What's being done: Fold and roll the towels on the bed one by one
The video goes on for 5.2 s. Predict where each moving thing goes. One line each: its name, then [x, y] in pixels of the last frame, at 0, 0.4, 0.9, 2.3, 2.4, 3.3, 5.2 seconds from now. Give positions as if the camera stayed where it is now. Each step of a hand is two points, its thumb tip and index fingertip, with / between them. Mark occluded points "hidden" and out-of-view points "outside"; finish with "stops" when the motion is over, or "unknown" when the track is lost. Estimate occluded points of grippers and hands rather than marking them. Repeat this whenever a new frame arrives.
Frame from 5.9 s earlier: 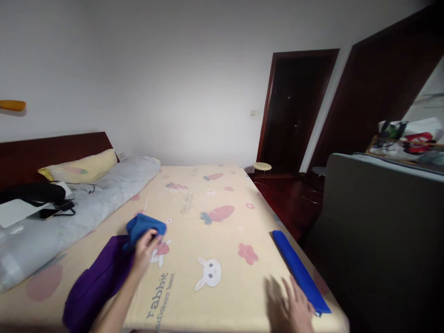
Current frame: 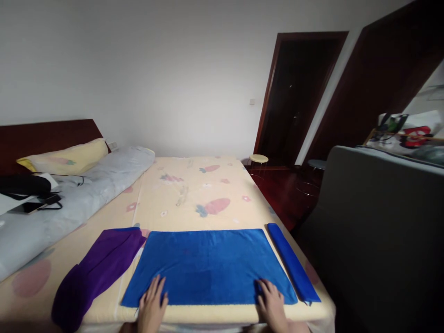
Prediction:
left hand: [166, 295]/[167, 280] [150, 296]/[146, 281] [192, 300]/[203, 275] [187, 272]/[191, 257] [200, 270]/[205, 256] [195, 250]/[197, 239] [210, 243]/[212, 235]
right hand: [260, 296]/[255, 282] [266, 293]/[265, 285] [235, 295]/[228, 277] [228, 277]/[225, 260] [215, 275]/[210, 258] [212, 255]/[210, 242] unknown

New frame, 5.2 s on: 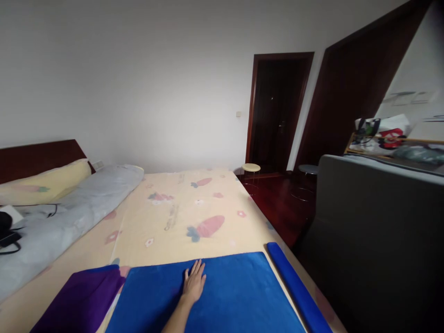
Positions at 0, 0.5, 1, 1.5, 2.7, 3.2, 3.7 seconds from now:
teal blue towel: [207, 294] [206, 294] [200, 303] [183, 322] [199, 316] [200, 317] [198, 242]
left hand: [203, 277]/[205, 265] [203, 259]/[201, 259] [176, 245]/[175, 248] [132, 273]/[134, 271] [141, 274]/[140, 268] [152, 257]/[149, 258] [157, 242]/[156, 241]

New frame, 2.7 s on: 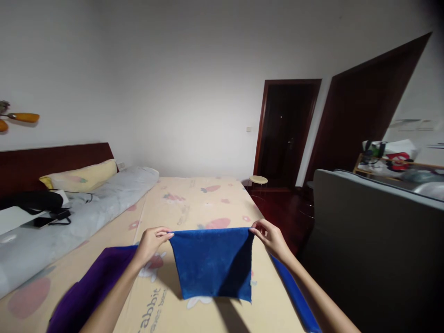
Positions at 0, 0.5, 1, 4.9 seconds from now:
teal blue towel: [213, 264] [212, 270] [211, 226] [210, 284]
left hand: [174, 236]/[172, 234] [179, 229]/[176, 232] [180, 223]/[179, 223] [190, 316]/[195, 288]
right hand: [249, 229]/[253, 232] [244, 226]/[248, 230] [243, 222]/[245, 224] [238, 317]/[229, 293]

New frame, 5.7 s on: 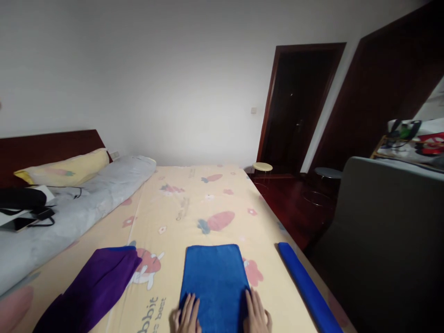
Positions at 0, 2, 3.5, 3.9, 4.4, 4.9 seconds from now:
teal blue towel: [214, 287] [216, 299] [215, 288] [215, 288] [216, 304] [215, 304]
right hand: [248, 316]/[242, 293] outside outside/[249, 327] [256, 332]/[247, 321] outside [251, 329]/[247, 316]

